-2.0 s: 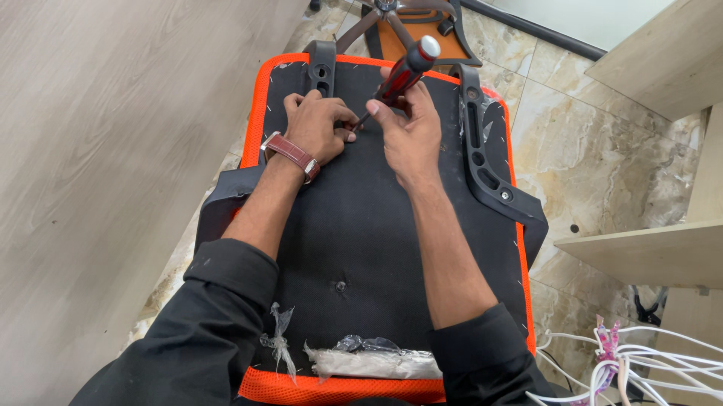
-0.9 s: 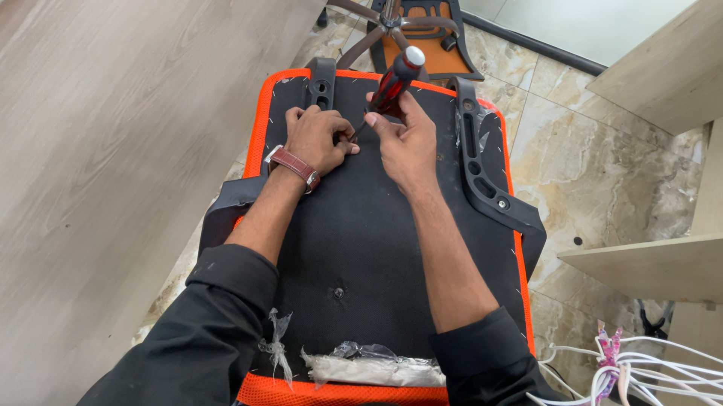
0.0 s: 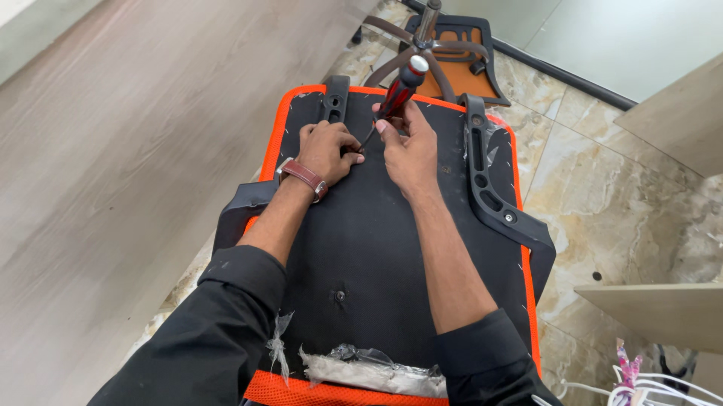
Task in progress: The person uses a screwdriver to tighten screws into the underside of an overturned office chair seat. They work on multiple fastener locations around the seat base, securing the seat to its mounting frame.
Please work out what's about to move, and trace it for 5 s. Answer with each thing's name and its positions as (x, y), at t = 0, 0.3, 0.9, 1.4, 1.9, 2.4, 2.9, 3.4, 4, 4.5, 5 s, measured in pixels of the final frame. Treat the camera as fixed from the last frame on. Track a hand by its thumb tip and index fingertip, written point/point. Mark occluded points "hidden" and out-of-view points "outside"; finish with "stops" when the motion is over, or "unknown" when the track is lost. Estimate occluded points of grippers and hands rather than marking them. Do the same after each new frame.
red and black screwdriver: (399, 92) (373, 96) (380, 95) (380, 95) (375, 96) (373, 95) (375, 97) (374, 104) (362, 99) (224, 76) (41, 36)
left hand: (363, 158)/(360, 154) (360, 155)/(355, 149) (361, 152)/(358, 150) (359, 151)/(360, 149) (358, 151)/(352, 151) (361, 151)/(353, 152) (361, 154)/(354, 149) (360, 157)/(355, 152) (349, 161)/(351, 146) (239, 97)/(243, 84) outside
right hand: (378, 124)/(384, 96) (342, 118)/(364, 108) (348, 121)/(358, 97) (348, 125)/(363, 97) (348, 129)/(357, 96) (350, 126)/(368, 98) (358, 124)/(371, 99) (362, 128)/(362, 103) (350, 122)/(358, 94) (229, 94)/(227, 58) (56, 68)/(45, 27)

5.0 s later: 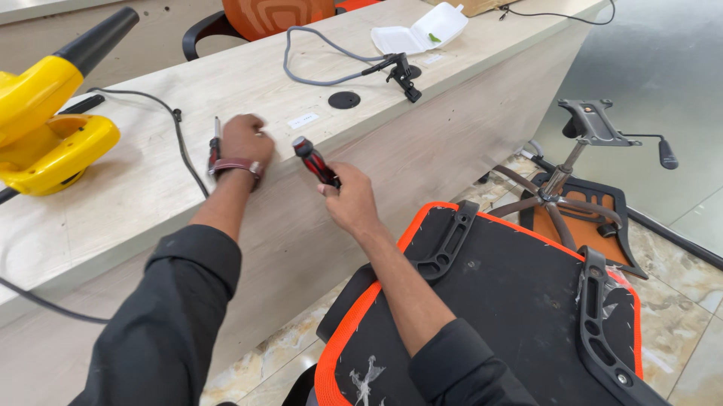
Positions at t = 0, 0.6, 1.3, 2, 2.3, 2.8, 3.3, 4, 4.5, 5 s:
red and black screwdriver: (322, 170) (309, 180) (317, 187) (327, 183) (344, 181) (419, 197) (491, 227) (513, 259) (548, 263) (547, 242)
black and orange chair seat with armrests: (488, 316) (488, 316) (488, 316) (488, 316) (488, 316) (488, 316) (488, 325) (498, 334) stops
small metal screw: hidden hidden hidden (193, 125) (238, 88) (400, 165) (409, 238) (407, 243) (459, 249) hidden
left hand: (261, 134)/(262, 125) (204, 132)/(189, 128) (191, 133)/(175, 132) (188, 128)/(183, 128) (238, 95)/(233, 85) (393, 172)/(407, 164) (403, 235)/(406, 235) (403, 242)/(407, 242) (454, 259)/(455, 249) (479, 256)/(485, 256)
right hand: (321, 186)/(325, 166) (308, 192)/(311, 175) (316, 201)/(320, 182) (326, 199)/(330, 181) (340, 196)/(347, 175) (412, 212)/(424, 192) (470, 236)/(480, 226) (487, 262)/(502, 250) (522, 270)/(537, 260) (525, 250)/(537, 240)

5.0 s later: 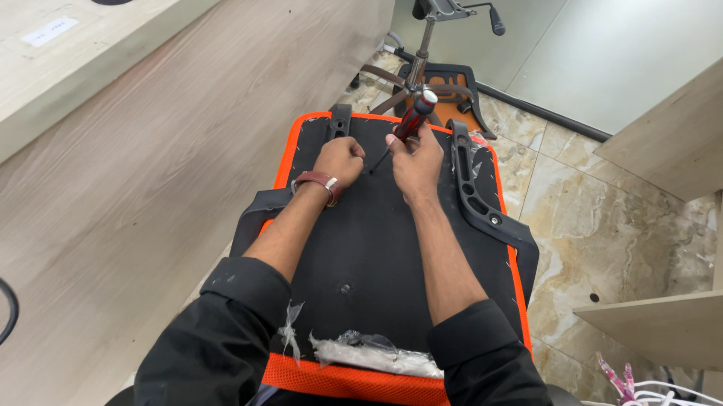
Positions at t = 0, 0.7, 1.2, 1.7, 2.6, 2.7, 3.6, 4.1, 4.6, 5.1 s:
red and black screwdriver: (409, 124) (446, 126) (481, 141) (451, 133) (366, 130) (366, 130) (369, 132) (365, 133) (369, 131) (363, 135)
black and orange chair seat with armrests: (384, 229) (378, 235) (373, 237) (381, 238) (372, 244) stops
left hand: (354, 158)/(360, 157) (414, 197)/(409, 184) (441, 194)/(436, 192) (364, 177)/(372, 166) (342, 185)/(345, 178) (343, 185)/(345, 177) (347, 184)/(347, 176) (347, 182)/(346, 174) (341, 181)/(348, 174) (340, 180)/(347, 173)
right hand: (390, 138)/(400, 124) (425, 134)/(437, 123) (458, 148)/(470, 135) (427, 143)/(442, 133) (343, 143)/(362, 131) (341, 143)/(363, 129) (344, 142)/(364, 134) (341, 145)/(362, 129) (341, 145)/(368, 138) (334, 144)/(364, 139)

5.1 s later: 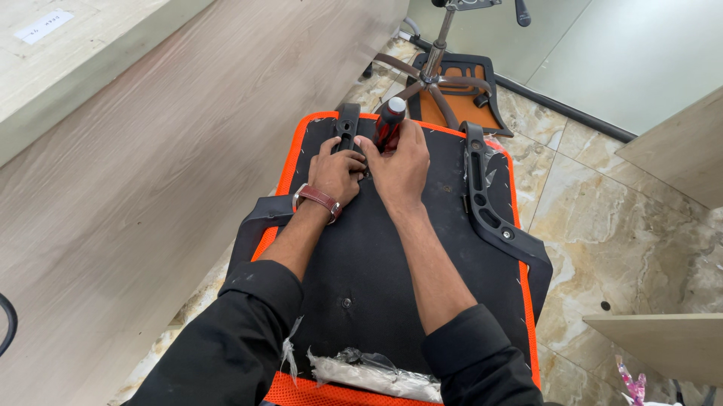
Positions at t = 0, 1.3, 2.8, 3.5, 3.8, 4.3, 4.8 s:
right hand: (355, 139)/(387, 135) (356, 144)/(374, 132) (364, 119)/(377, 113) (352, 138)/(367, 126) (362, 139)/(368, 118) (361, 136)/(380, 119) (373, 139)/(385, 102)

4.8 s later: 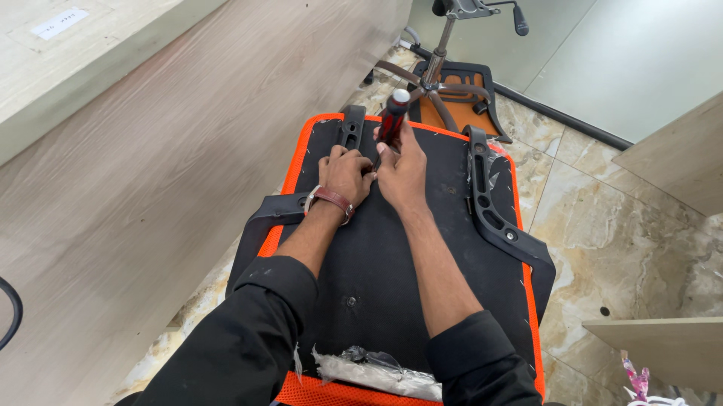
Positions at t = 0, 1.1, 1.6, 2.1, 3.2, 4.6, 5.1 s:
red and black screwdriver: (390, 125) (406, 127) (398, 132) (408, 143) (405, 145) (409, 140) (407, 147)
right hand: (379, 146)/(391, 110) (380, 141)/(398, 131) (375, 146)/(389, 131) (382, 152)/(398, 143) (383, 153)/(397, 140) (392, 153)/(399, 137) (377, 150)/(400, 141)

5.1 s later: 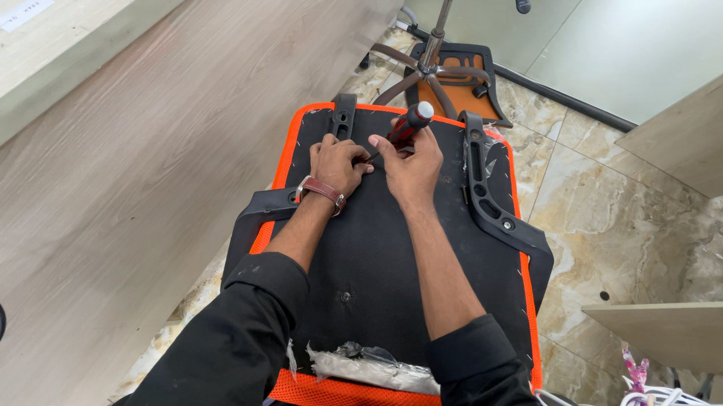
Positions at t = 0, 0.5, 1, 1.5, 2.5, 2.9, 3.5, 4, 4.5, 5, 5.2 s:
red and black screwdriver: (401, 133) (392, 124) (389, 131) (394, 129) (380, 120) (377, 116) (376, 122) (382, 121) (389, 119) (522, 158) (538, 169)
left hand: (372, 167)/(368, 164) (374, 166)/(368, 162) (370, 163)/(371, 158) (374, 161)/(368, 158) (373, 161)/(366, 159) (375, 166)/(365, 158) (367, 165)/(365, 160) (361, 169)/(366, 158) (348, 169)/(368, 154) (374, 184)/(384, 172) (425, 189)/(433, 174)
right hand: (371, 137)/(394, 127) (361, 137)/(386, 135) (360, 137)/(378, 131) (361, 140)/(383, 132) (363, 142)/(383, 124) (369, 138)/(385, 105) (364, 141)/(367, 119) (363, 138)/(379, 117) (369, 135)/(386, 111) (496, 160)/(511, 152) (510, 167)/(522, 162)

